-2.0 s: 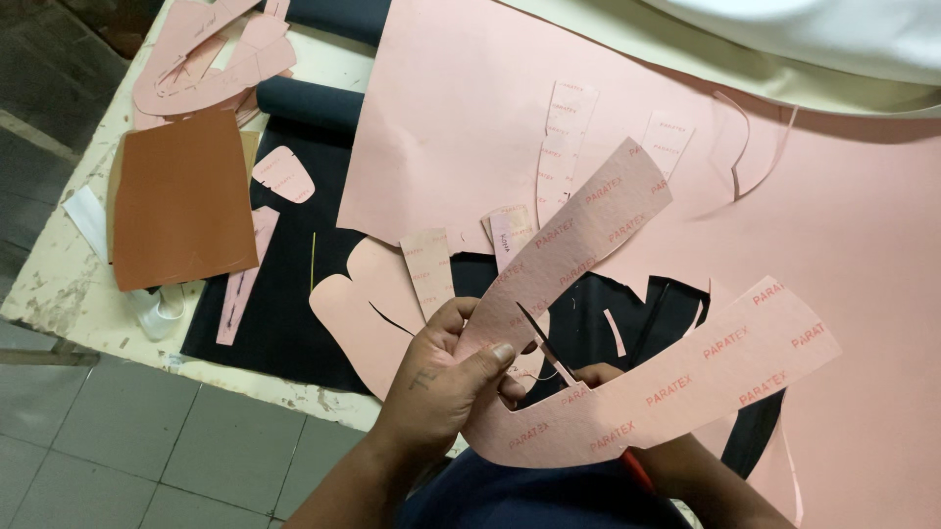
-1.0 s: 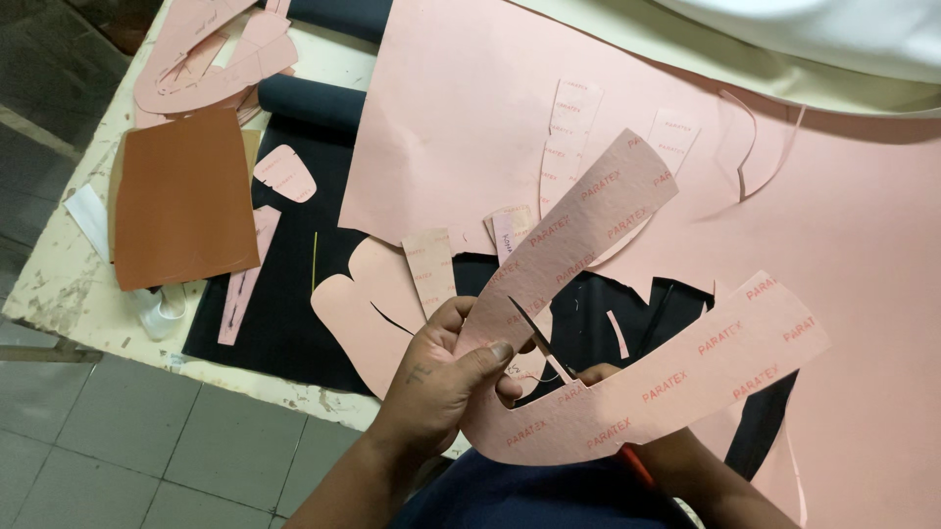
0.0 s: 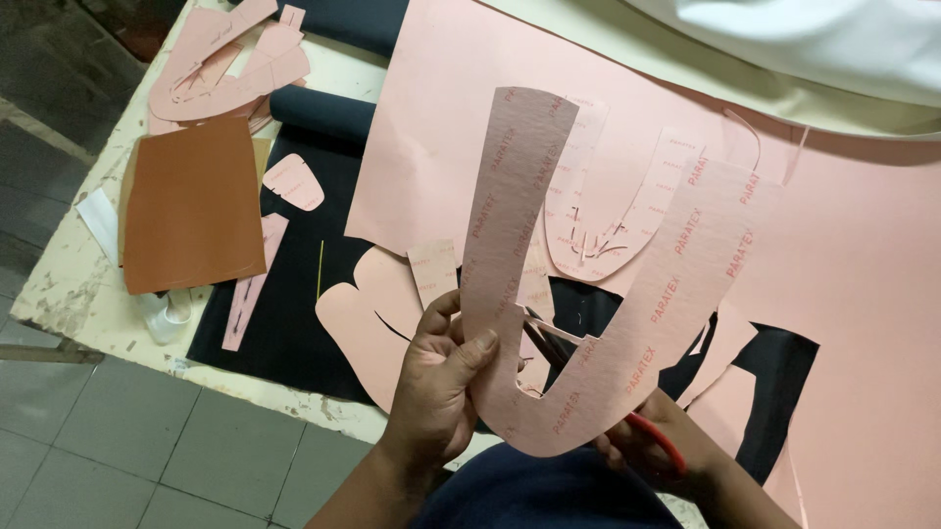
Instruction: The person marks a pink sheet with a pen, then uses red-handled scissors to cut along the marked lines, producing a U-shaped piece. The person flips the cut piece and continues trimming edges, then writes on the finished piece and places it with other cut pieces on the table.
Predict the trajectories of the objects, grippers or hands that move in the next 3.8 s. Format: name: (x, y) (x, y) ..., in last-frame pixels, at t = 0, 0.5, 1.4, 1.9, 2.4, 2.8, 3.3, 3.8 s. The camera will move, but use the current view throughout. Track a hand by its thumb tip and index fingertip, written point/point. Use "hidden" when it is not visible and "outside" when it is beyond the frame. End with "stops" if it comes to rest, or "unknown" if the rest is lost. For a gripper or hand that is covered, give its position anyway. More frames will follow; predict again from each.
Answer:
pink U-shaped cut piece: (547, 423) (527, 420) (514, 430) (511, 430) (563, 438) (584, 439) (574, 374) (525, 243)
red-handled scissors: (641, 426) (640, 432) (631, 442) (627, 444) (628, 455) (659, 444) (636, 395) (659, 318)
left hand: (485, 333)/(481, 293) (467, 314)/(477, 281) (465, 319)/(475, 285) (464, 319)/(476, 285) (489, 344)/(501, 325) (507, 352)/(513, 313) (507, 340)/(509, 319) (432, 291)/(448, 264)
right hand: (612, 418)/(588, 398) (602, 417)/(597, 426) (597, 428)/(588, 402) (601, 428)/(588, 405) (600, 443)/(594, 435) (612, 420)/(583, 412) (619, 365)/(600, 367) (633, 365)/(625, 332)

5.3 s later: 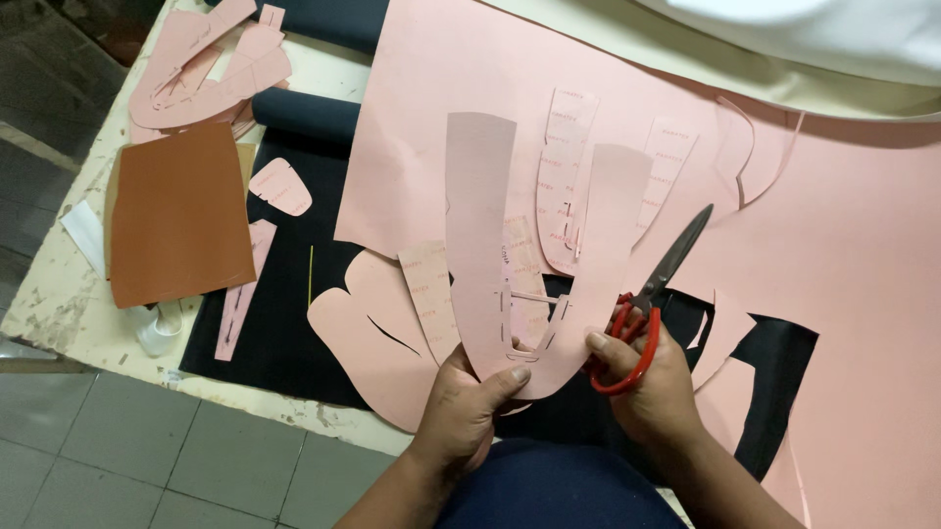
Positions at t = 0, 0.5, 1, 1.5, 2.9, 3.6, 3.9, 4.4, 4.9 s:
red-handled scissors: (644, 301) (630, 277) (649, 280) (645, 275) stops
left hand: (515, 364)/(515, 331) (495, 342)/(505, 329) (410, 306)/(386, 277) (410, 298)/(384, 260) stops
right hand: (596, 331)/(607, 308) (608, 304)/(622, 291) (654, 306)/(671, 294) (646, 298)/(666, 283) stops

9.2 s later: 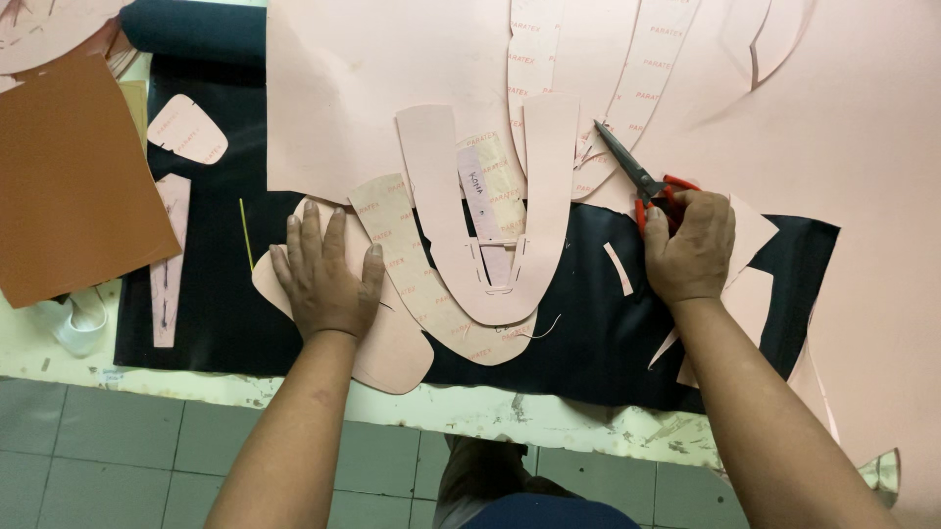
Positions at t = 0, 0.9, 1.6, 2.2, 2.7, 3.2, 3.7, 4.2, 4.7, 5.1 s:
pink U-shaped cut piece: (500, 309) (500, 309) (500, 309) (494, 315) (493, 364) (489, 353) (495, 368) (506, 371) (477, 346) (388, 315)
red-handled scissors: (650, 187) (640, 172) (647, 165) (657, 172) stops
left hand: (377, 251)/(336, 212) (376, 252)/(335, 208) (375, 253)/(336, 210) (375, 244)/(339, 206) (415, 278)/(438, 270) (412, 270)/(438, 262) (420, 275)/(441, 261) (430, 272)/(446, 265) (431, 288)/(443, 268) (339, 272)/(353, 246)
right hand: (652, 212)/(678, 198) (652, 208)/(676, 189) (653, 199)/(675, 180) (564, 243)/(558, 236) (572, 259)/(565, 257) (576, 253)/(564, 250) (573, 267)/(561, 262) (571, 275)/(563, 268) (608, 250)/(594, 239) (702, 258)/(704, 254)

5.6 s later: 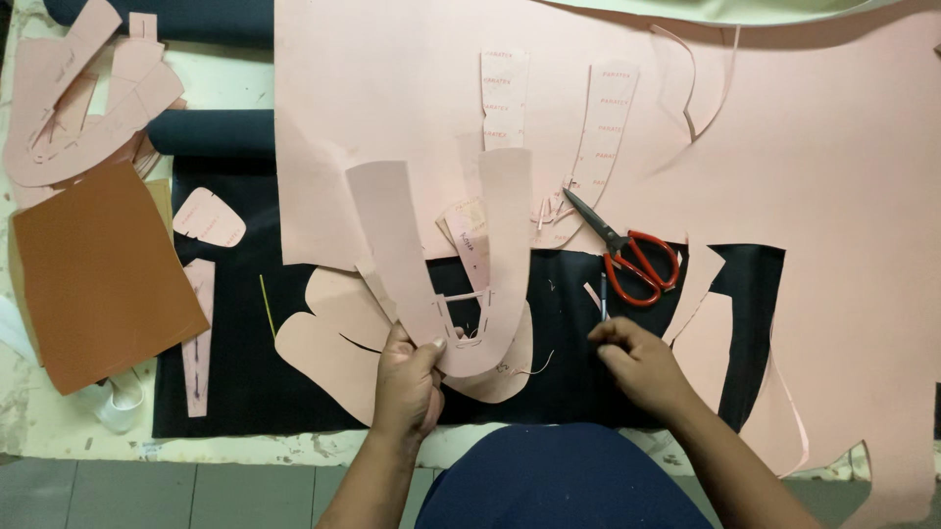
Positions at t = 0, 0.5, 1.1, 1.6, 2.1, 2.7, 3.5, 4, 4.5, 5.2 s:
pink U-shaped cut piece: (469, 360) (497, 333) (501, 330) (495, 332) (496, 331) (495, 332) (454, 383) stops
black pen: (604, 301) (587, 321) (558, 320) (546, 332) (550, 329) (551, 326) (602, 306) (556, 319) stops
left hand: (439, 337)/(437, 313) (466, 315)/(469, 290) (482, 319)/(474, 287) (479, 318)/(471, 287) (480, 318)/(472, 287) (479, 320)/(471, 288) (424, 367)/(425, 327) (422, 373)/(416, 335) stops
right hand: (603, 344)/(597, 327) (602, 311)/(583, 310) (527, 338)/(518, 325) (515, 347)/(508, 336) (520, 346)/(514, 339) (523, 344)/(516, 335) (556, 311)/(555, 299) (520, 336)/(522, 328) stops

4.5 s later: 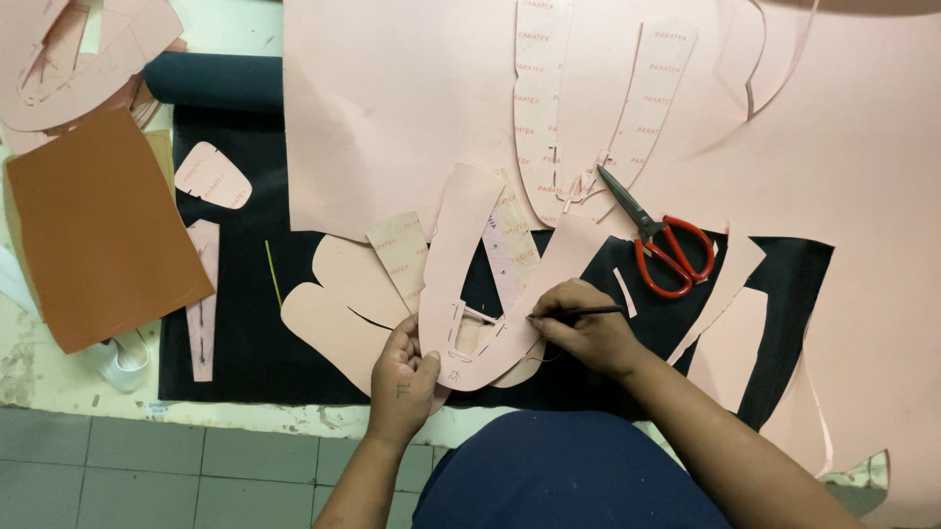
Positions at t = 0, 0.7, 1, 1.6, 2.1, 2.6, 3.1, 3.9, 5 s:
pink U-shaped cut piece: (465, 370) (465, 370) (466, 370) (466, 369) (466, 369) (465, 370) (465, 370) (456, 360) (440, 381)
red-handled scissors: (648, 228) (648, 228) (648, 228) (648, 228) (648, 228) (648, 228) (648, 228) (652, 231) (598, 339)
black pen: (578, 312) (581, 309) (581, 308) (591, 298) (588, 301) (589, 301) (590, 302) hidden (673, 219)
left hand: (434, 355)/(430, 315) (435, 355)/(429, 316) (437, 354)/(429, 314) (434, 354)/(428, 314) (435, 353)/(429, 313) (435, 353)/(429, 315) (435, 353)/(429, 313) (427, 347)/(426, 318) (411, 370)/(397, 348)
right hand: (542, 325)/(540, 317) (544, 318)/(543, 312) (544, 317)/(543, 308) (549, 311)/(548, 304) (550, 313)/(547, 305) (549, 310)/(548, 303) (548, 306)/(549, 302) (663, 277)/(685, 253) (646, 233)/(646, 218)

